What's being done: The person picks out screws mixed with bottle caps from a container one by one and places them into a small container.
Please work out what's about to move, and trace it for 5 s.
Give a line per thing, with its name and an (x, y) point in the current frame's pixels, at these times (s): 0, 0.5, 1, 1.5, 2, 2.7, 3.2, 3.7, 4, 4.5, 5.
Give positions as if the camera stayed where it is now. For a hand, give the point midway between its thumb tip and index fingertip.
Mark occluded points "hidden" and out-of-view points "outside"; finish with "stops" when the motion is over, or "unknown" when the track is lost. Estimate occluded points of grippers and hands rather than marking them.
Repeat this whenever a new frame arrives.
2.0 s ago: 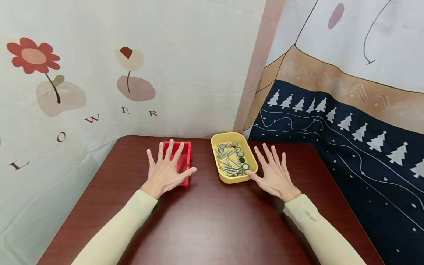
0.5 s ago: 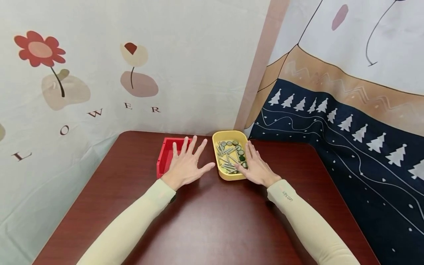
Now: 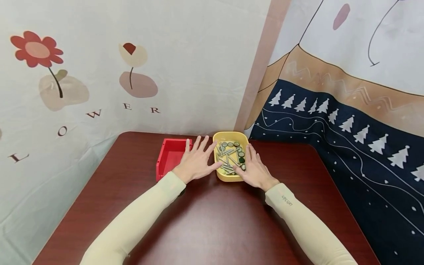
left hand: (214, 152) (221, 150) (227, 150) (230, 151) (229, 154) (226, 154) (226, 156) (223, 157) (220, 162) (218, 167) (221, 168)

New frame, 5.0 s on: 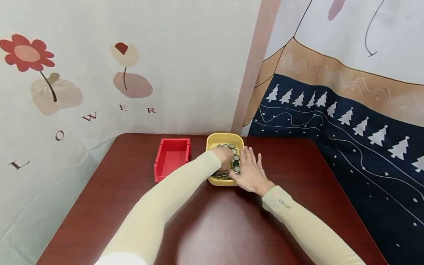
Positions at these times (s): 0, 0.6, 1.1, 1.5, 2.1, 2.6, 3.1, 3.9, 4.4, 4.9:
silver screw: hidden hidden (224, 151) (222, 148) (213, 144) (203, 143) (196, 140) (183, 141) (177, 144) (176, 148)
left hand: (220, 166) (221, 161) (221, 154) (218, 151) (211, 147) (201, 144) (194, 143) (180, 143) (173, 146) (172, 150)

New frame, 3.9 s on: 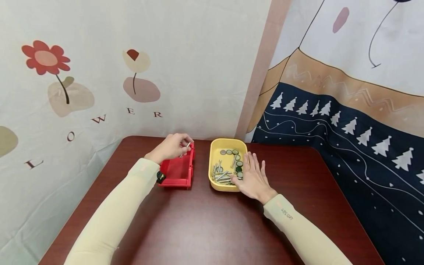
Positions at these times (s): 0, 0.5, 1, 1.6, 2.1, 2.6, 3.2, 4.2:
silver screw: (188, 145) (182, 148) (181, 152) (182, 156) hidden hidden (184, 163) (184, 163)
left hand: (185, 147) (178, 149) (177, 154) (178, 157) (180, 158) (180, 158) (180, 151) (216, 151)

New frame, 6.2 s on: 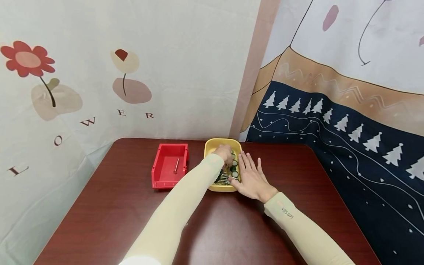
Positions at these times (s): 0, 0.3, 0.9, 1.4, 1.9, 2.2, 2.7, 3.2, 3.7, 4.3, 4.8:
silver screw: hidden hidden hidden (227, 153) (226, 153) (223, 153) (218, 154) (211, 153) (199, 152) (185, 150) (178, 152)
left hand: (225, 163) (223, 163) (221, 157) (221, 155) (221, 156) (220, 156) (213, 157) (207, 156) (195, 153) (181, 151) (173, 152)

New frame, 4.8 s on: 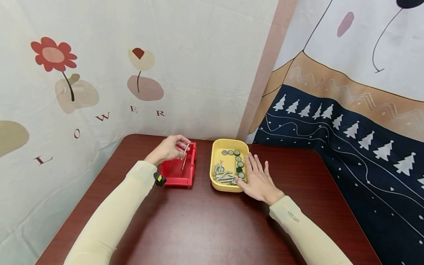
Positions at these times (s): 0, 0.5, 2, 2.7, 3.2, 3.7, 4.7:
left hand: (181, 150) (181, 155) (183, 150) (213, 156) (222, 173) (225, 176) (227, 160)

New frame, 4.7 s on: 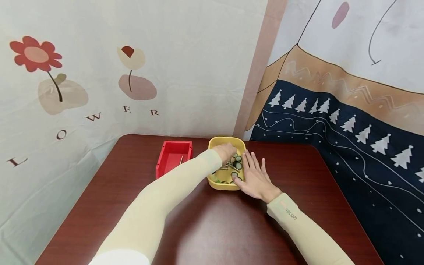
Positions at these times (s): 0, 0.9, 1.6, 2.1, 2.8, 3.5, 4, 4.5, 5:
silver screw: hidden hidden (229, 155) (225, 154) (215, 155) (203, 154) (194, 151) (187, 149) (181, 153)
left hand: (224, 158) (225, 158) (224, 155) (223, 153) (214, 153) (202, 150) (193, 148) (185, 146) (178, 151)

